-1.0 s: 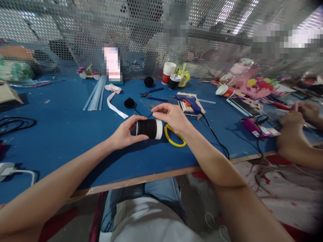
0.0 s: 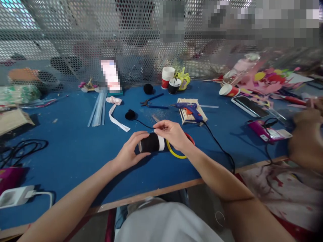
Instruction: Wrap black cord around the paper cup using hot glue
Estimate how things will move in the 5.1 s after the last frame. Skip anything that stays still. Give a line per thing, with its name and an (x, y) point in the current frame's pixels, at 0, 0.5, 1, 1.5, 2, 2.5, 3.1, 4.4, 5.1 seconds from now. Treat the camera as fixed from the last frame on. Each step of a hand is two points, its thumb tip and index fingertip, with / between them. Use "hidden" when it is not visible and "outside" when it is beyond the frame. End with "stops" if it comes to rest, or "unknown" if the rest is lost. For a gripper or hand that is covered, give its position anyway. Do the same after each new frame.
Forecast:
paper cup wrapped in black cord: (152, 143) (151, 140) (150, 140) (152, 141) (144, 133) (136, 121) (140, 126) (141, 126) (143, 128)
blue hot glue gun: (190, 108) (190, 108) (190, 108) (190, 108) (189, 107) (193, 95) (169, 122) stops
left hand: (149, 153)/(150, 135) (149, 146)/(148, 133) (151, 146)/(151, 132) (152, 147)/(154, 131) (145, 139)/(144, 124) (138, 127)/(136, 115) (142, 132)/(141, 119) (143, 133)/(143, 120) (143, 136)/(146, 123)
right hand: (155, 131)/(154, 127) (155, 131)/(153, 129) (156, 130)/(155, 127) (151, 132)/(150, 123) (190, 113)/(193, 111) (191, 107)/(195, 101) (165, 128)/(168, 129) (166, 132)/(169, 132) (172, 128)/(165, 129)

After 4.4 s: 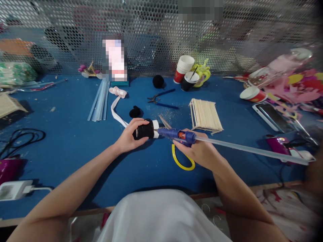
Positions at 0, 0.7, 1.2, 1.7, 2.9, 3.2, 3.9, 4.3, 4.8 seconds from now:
left hand: (148, 137)/(149, 123) (147, 141)/(152, 128) (147, 141)/(152, 128) (148, 139)/(150, 124) (148, 136)/(146, 122) (148, 137)/(148, 122) (148, 141)/(152, 129) (148, 142)/(153, 131) (147, 136)/(145, 121)
right hand: (175, 143)/(178, 142) (182, 137)/(173, 136) (179, 138)/(174, 136) (178, 140)/(174, 140) (177, 143)/(179, 142) (176, 142)/(179, 142) (182, 138)/(174, 136) (179, 137)/(174, 135) (178, 142)/(178, 140)

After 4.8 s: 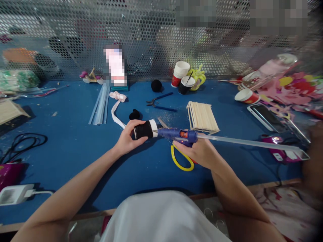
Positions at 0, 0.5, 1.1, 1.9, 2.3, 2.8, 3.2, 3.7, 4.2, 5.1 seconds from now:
paper cup wrapped in black cord: (145, 130) (146, 130) (146, 131) (152, 138) (152, 140) (154, 142) (153, 140) stops
blue hot glue gun: (180, 135) (212, 103) (204, 110) stops
left hand: (147, 138)/(145, 123) (147, 137)/(144, 122) (148, 139)/(147, 124) (151, 148)/(154, 128) (152, 148)/(153, 130) (152, 151)/(155, 134) (152, 150)/(155, 132) (152, 150)/(156, 133) (150, 144)/(153, 129) (150, 146)/(153, 133)
right hand: (176, 143)/(176, 141) (208, 109)/(209, 116) (200, 112)/(206, 110) (155, 121)/(157, 125) (159, 114)/(163, 120) (157, 116)/(161, 121) (156, 119)/(160, 124) (155, 122)/(159, 127) stops

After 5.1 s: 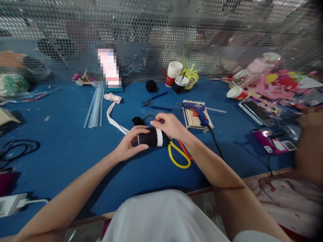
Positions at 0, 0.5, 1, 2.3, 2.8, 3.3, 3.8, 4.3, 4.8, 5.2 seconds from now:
paper cup wrapped in black cord: (150, 137) (151, 138) (150, 137) (150, 140) (149, 137) (148, 135) (144, 131) stops
blue hot glue gun: (196, 108) (196, 108) (196, 108) (196, 108) (196, 109) (200, 102) (177, 125) (176, 132) stops
left hand: (147, 146)/(150, 133) (148, 148)/(149, 130) (149, 148)/(150, 131) (149, 148)/(152, 129) (148, 145)/(149, 129) (146, 144)/(147, 127) (143, 140)/(142, 123) stops
right hand: (151, 122)/(156, 126) (151, 123)/(156, 126) (151, 120)/(155, 124) (153, 148)/(146, 137) (201, 115)/(203, 117) (200, 113)/(206, 106) (173, 133)/(171, 133) (173, 138)/(172, 137) stops

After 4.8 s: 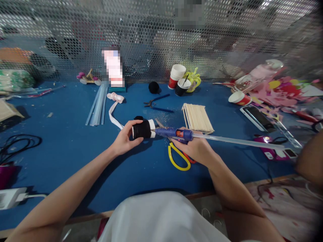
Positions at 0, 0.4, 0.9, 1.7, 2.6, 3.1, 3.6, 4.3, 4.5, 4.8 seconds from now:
paper cup wrapped in black cord: (144, 129) (144, 130) (146, 132) (146, 132) (145, 132) (147, 134) (146, 132) (143, 129) (143, 129) (140, 120)
blue hot glue gun: (177, 134) (178, 134) (178, 130) (179, 132) (181, 134) (180, 131) (179, 132) (183, 129) (201, 110) (197, 109)
left hand: (143, 139)/(142, 122) (142, 139)/(144, 124) (142, 142)/(147, 129) (143, 141)/(145, 126) (143, 141)/(144, 125) (144, 143)/(147, 128) (143, 141)/(145, 126) (144, 137)/(141, 122) (144, 137)/(141, 123) (141, 130)/(136, 115)
right hand: (173, 140)/(175, 139) (175, 139)/(174, 139) (178, 136)/(174, 136) (178, 136)/(174, 136) (182, 139)/(171, 137) (181, 135)/(174, 134) (179, 137)/(173, 136) (180, 135)/(180, 133) (196, 117)/(197, 119) (195, 112)/(199, 115)

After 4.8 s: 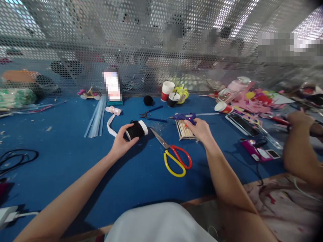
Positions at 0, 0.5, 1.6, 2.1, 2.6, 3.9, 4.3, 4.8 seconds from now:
paper cup wrapped in black cord: (136, 130) (143, 142) (146, 146) (147, 148) (147, 148) (148, 147) (146, 144) (145, 155)
left hand: (137, 139)/(133, 126) (142, 150)/(142, 136) (144, 152)/(142, 138) (144, 155)/(144, 140) (145, 157)/(144, 142) (144, 157)/(147, 143) (143, 154)/(145, 142) (145, 162)/(147, 147)
right hand: (186, 121)/(190, 124) (188, 120)/(192, 120) (151, 134)/(149, 132) (151, 133)/(149, 131) (151, 133)/(149, 131) (151, 135)/(149, 133) (153, 134)/(150, 132) (147, 130)/(148, 134)

